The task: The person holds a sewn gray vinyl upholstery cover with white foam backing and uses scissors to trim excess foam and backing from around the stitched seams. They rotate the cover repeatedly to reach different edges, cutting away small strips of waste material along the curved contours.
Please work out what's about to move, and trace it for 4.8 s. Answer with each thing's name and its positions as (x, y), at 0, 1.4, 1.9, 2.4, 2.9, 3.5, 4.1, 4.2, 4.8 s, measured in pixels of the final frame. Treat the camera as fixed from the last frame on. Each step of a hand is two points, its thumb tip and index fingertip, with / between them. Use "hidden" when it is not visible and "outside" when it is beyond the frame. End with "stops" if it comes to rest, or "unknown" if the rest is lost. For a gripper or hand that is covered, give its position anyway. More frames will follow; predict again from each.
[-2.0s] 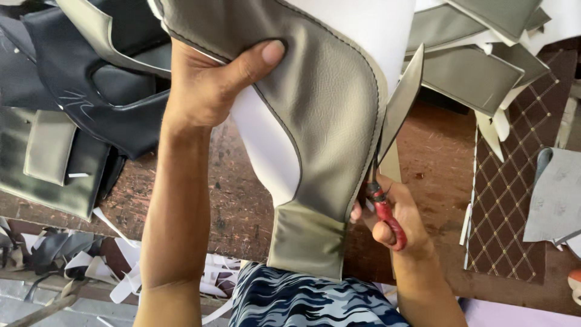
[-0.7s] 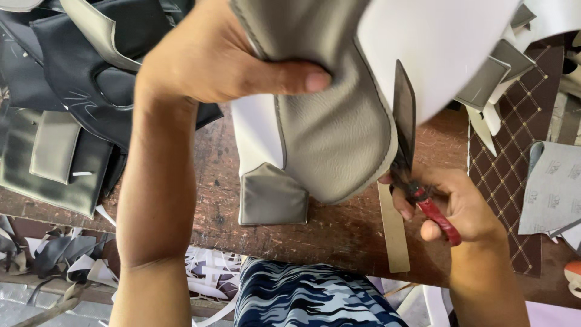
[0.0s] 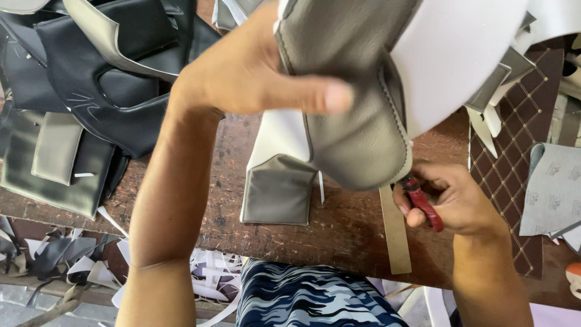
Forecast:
red-handled scissors: (413, 189) (396, 175) (378, 153) (375, 137) (398, 116) (404, 99) (416, 138) (400, 158) (393, 198)
gray vinyl cover with long straight end: (350, 114) (347, 113) (340, 131) (338, 153) (339, 163) (334, 171) (319, 178) (319, 179) (326, 162)
broad white foam offcut: (458, 59) (442, 29) (427, 44) (441, 46) (472, 47) (462, 46) (389, 119) (408, 127) (422, 145)
left hand: (333, 101)/(351, 5) (355, 66)/outside (347, 96)/(331, 31) (346, 130)/(337, 65) (349, 157)/(348, 101) (342, 169)/(345, 117) (279, 122)/(239, 86) (293, 117)/(267, 83) (378, 152)/(389, 147)
right hand: (410, 222)/(394, 195) (382, 205)/(359, 163) (383, 201)/(343, 152) (385, 181)/(348, 149) (406, 168)/(368, 153) (393, 151)/(372, 138) (388, 174)/(394, 154) (378, 187)/(385, 170) (368, 203)/(384, 192)

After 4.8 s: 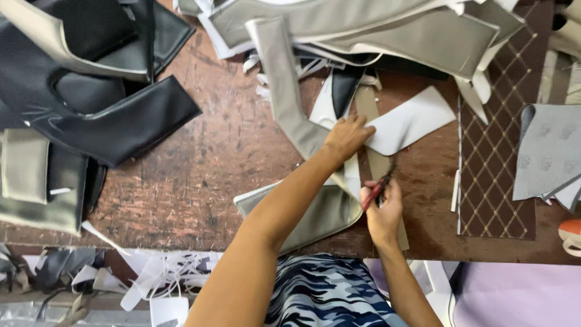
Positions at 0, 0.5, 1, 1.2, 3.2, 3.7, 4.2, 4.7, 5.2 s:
red-handled scissors: (385, 180) (373, 168) (282, 151) (252, 175) (379, 164) (352, 196) (365, 206) (351, 214) (357, 194)
gray vinyl cover with long straight end: (313, 150) (309, 167) (227, 226) (227, 219) hidden hidden hidden hidden hidden
gray vinyl cover with wide flared end: hidden hidden hidden hidden (182, 15) (195, 111) (212, 132) (225, 141) (229, 147)
broad white foam offcut: (410, 121) (256, 87) (103, 212) (154, 178) hidden hidden hidden hidden hidden
long tapered white foam offcut: hidden hidden hidden hidden hidden (184, 80) (213, 100) (223, 110) (218, 110)
left hand: (366, 133)/(377, 126) (225, 139)/(211, 127) (141, 247)/(122, 242) (213, 194)/(202, 182) outside (242, 128)/(243, 88) (285, 177)/(277, 175) (317, 173)/(312, 167) (337, 168)/(338, 164)
right hand: (360, 187)/(376, 174) (349, 192)/(370, 168) (280, 188)/(288, 148) (261, 213)/(265, 164) (371, 194)/(362, 174) (349, 219)/(343, 210) (370, 228)/(357, 222) (358, 243)/(346, 231) (361, 219)/(341, 204)

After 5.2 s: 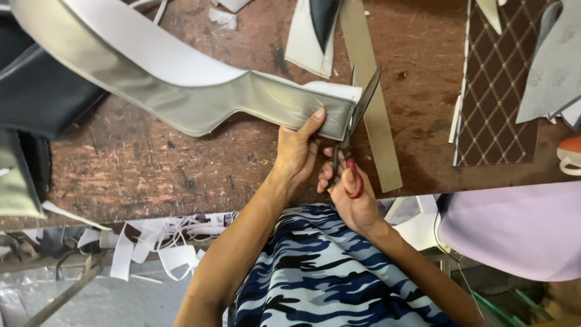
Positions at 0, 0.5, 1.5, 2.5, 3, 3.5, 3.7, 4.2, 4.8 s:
red-handled scissors: (346, 141) (348, 141) (341, 183) (334, 191) (323, 192) (325, 198) (308, 179) (302, 174) (296, 171)
gray vinyl cover with wide flared end: (182, 100) (186, 96) (204, 116) (205, 119) (203, 128) (209, 128) (212, 130) (211, 137) (206, 138)
long tapered white foam offcut: (154, 50) (155, 40) hidden hidden (213, 106) (209, 103) (211, 100) (207, 107) (207, 104)
thin white foam strip: hidden hidden hidden hidden hidden hidden hidden (278, 156) (281, 178)
left hand: (321, 111)/(322, 106) (327, 109)/(324, 101) (298, 160)/(297, 148) (298, 172)/(294, 154) (295, 183)/(296, 166) (264, 155)/(266, 148) (270, 155)/(266, 146) (272, 166)/(271, 155) (246, 147)/(253, 142)
right hand: (350, 171)/(327, 153) (349, 179)/(328, 156) (372, 203)/(346, 204) (362, 215)/(341, 211) (345, 209)/(328, 209) (332, 211)/(330, 211) (324, 190)/(312, 196) (311, 185)/(300, 189) (305, 188)/(297, 190)

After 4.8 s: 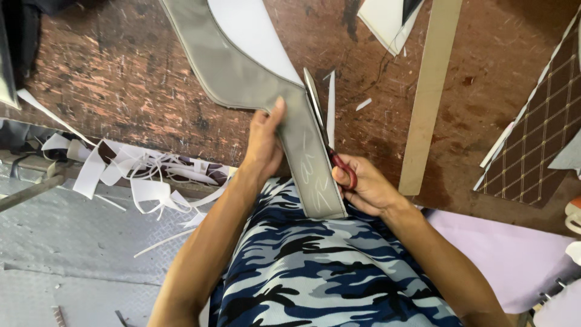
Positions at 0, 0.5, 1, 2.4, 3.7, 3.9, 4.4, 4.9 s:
red-handled scissors: (329, 147) (341, 141) (336, 142) (340, 152) (322, 134) (322, 129) (319, 129) (324, 120)
gray vinyl cover with wide flared end: (241, 77) (245, 67) (247, 73) (262, 90) (271, 110) (280, 109) (284, 111) (295, 113)
long tapered white foam offcut: (254, 36) (279, 27) (289, 33) (288, 38) (309, 54) (315, 54) (321, 52) (328, 54)
left hand: (282, 103)/(288, 100) (290, 100)/(281, 73) (292, 112)/(285, 81) (212, 68)/(250, 63) (279, 113)/(262, 73) (288, 118)/(273, 82) (267, 69)/(274, 58) (291, 64)/(281, 45)
right hand: (337, 169)/(320, 168) (383, 175)/(339, 170) (381, 173)/(334, 168) (345, 169)/(332, 167) (337, 152)/(309, 144) (339, 142)/(311, 142) (339, 152)/(310, 147) (339, 138)/(316, 136)

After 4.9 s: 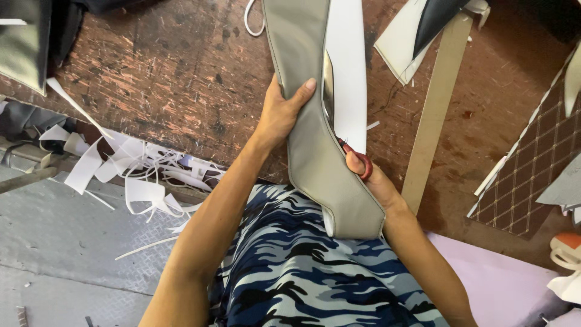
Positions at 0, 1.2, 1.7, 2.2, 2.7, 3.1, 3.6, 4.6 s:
red-handled scissors: (338, 136) (337, 128) (338, 116) (333, 111) (335, 111) (357, 127) (395, 112) (372, 29)
gray vinyl cover with wide flared end: (310, 127) (315, 118) (311, 111) (306, 108) (307, 110) (314, 102) (357, 115) (299, 50)
long tapered white foam offcut: (348, 77) (352, 77) (352, 63) (349, 59) (348, 64) (371, 80) (415, 55) hidden
left hand: (313, 82)/(304, 65) (322, 106)/(315, 97) (321, 120)/(320, 119) (321, 125)/(321, 127) (310, 115)/(318, 114) outside outside outside
right hand: (352, 153)/(327, 150) (344, 147)/(323, 135) (340, 136)/(319, 123) (339, 130)/(323, 119) (331, 139)/(318, 117) (371, 171)/(343, 130) (393, 165)/(364, 132) (364, 90)/(348, 86)

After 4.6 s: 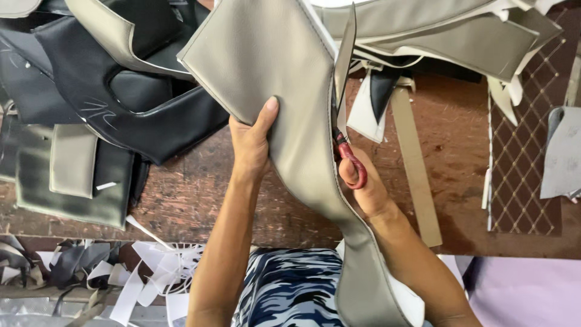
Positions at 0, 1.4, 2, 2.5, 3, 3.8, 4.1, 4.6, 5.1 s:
red-handled scissors: (338, 125) (337, 99) (335, 84) (362, 104) (393, 145) (392, 113) (435, 122) (530, 163) (500, 144)
gray vinyl cover with wide flared end: (300, 150) (259, 121) (255, 122) (197, 17) outside stops
curved gray vinyl band on white foam: (399, 16) (399, 16) (399, 16) (399, 16) (399, 16) (399, 16) (399, 16) (399, 16) outside
left hand: (274, 102)/(268, 87) (244, 75)/(247, 51) (232, 95)/(232, 60) unknown
right hand: (347, 160)/(337, 160) (355, 155)/(318, 119) (347, 136)/(327, 121) (362, 154)/(346, 128) (381, 186)/(375, 165) (380, 143)/(373, 131) (438, 152)/(414, 135) (520, 191)/(501, 174) (492, 170)/(473, 155)

